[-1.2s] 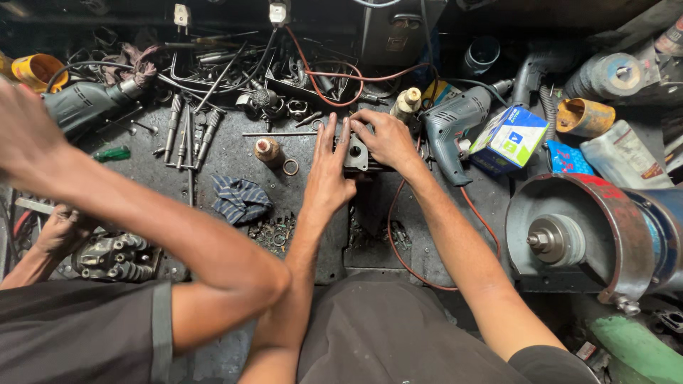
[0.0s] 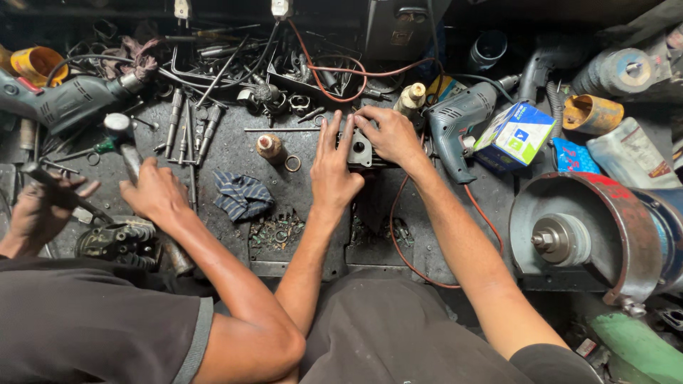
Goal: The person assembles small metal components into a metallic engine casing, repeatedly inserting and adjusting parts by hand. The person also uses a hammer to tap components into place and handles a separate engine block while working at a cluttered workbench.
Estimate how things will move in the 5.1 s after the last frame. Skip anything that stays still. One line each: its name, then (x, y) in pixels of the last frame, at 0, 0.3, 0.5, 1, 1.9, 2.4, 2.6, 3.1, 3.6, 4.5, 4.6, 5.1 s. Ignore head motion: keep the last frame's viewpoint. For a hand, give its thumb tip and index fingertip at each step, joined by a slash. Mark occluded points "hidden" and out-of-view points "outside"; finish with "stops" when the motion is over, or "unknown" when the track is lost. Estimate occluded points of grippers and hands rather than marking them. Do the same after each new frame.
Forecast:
grey metal cylinder head casing: (359, 151) (358, 152) (357, 153) (355, 155) (351, 214) (348, 231) (346, 231) (339, 234) (342, 230) (342, 233) (344, 233) (341, 227)
small dark metal part: hidden hidden hidden hidden hidden hidden hidden hidden (395, 135) (417, 164) (401, 184) (354, 193)
left hand: (353, 171)/(351, 113) (358, 174)/(352, 115) (360, 176)/(350, 118) (360, 181)/(347, 119) (338, 228)/(342, 218) (336, 249)/(336, 240) (333, 252)/(325, 243) (309, 244)/(286, 226) (335, 241)/(302, 206) (328, 263)/(304, 217) (328, 259)/(305, 217) (345, 256)/(310, 225)
right hand: (356, 118)/(357, 115) (356, 120)/(355, 116) (357, 120)/(357, 115) (357, 121)/(356, 119) (352, 235)/(347, 223) (344, 242)/(343, 225) (452, 128)/(467, 115) (408, 180)/(412, 181) (402, 143)/(399, 132) (405, 160)/(411, 151) (390, 181)/(393, 175) (346, 204)/(347, 187)

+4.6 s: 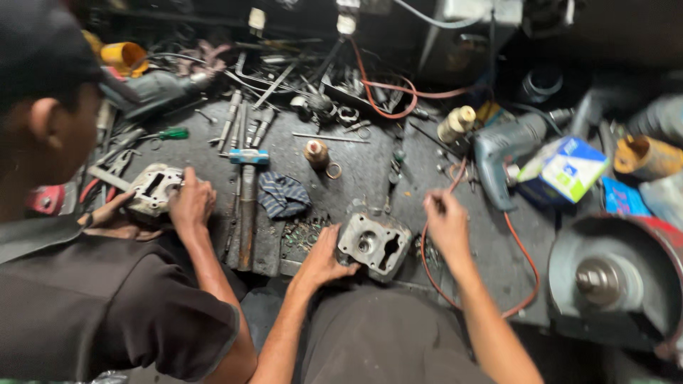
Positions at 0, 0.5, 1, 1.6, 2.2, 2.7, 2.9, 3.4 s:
grey metal cylinder head casing: (375, 244) (373, 238) (377, 227) (381, 222) (379, 219) (378, 221) (377, 223) (378, 229)
small dark metal part: (439, 204) (391, 206) hidden hidden hidden hidden hidden hidden
left hand: (356, 268)/(339, 224) (373, 267)/(342, 232) (376, 270)/(350, 242) (379, 182)/(375, 180) (374, 180)/(368, 187) (373, 181)/(367, 189) (372, 181)/(367, 189) (365, 211)/(359, 194)
right hand: (429, 199)/(431, 194) (382, 216)/(384, 199) (384, 204)/(386, 186) (379, 208)/(386, 184) (378, 208)/(384, 185) (378, 205)/(384, 186) stops

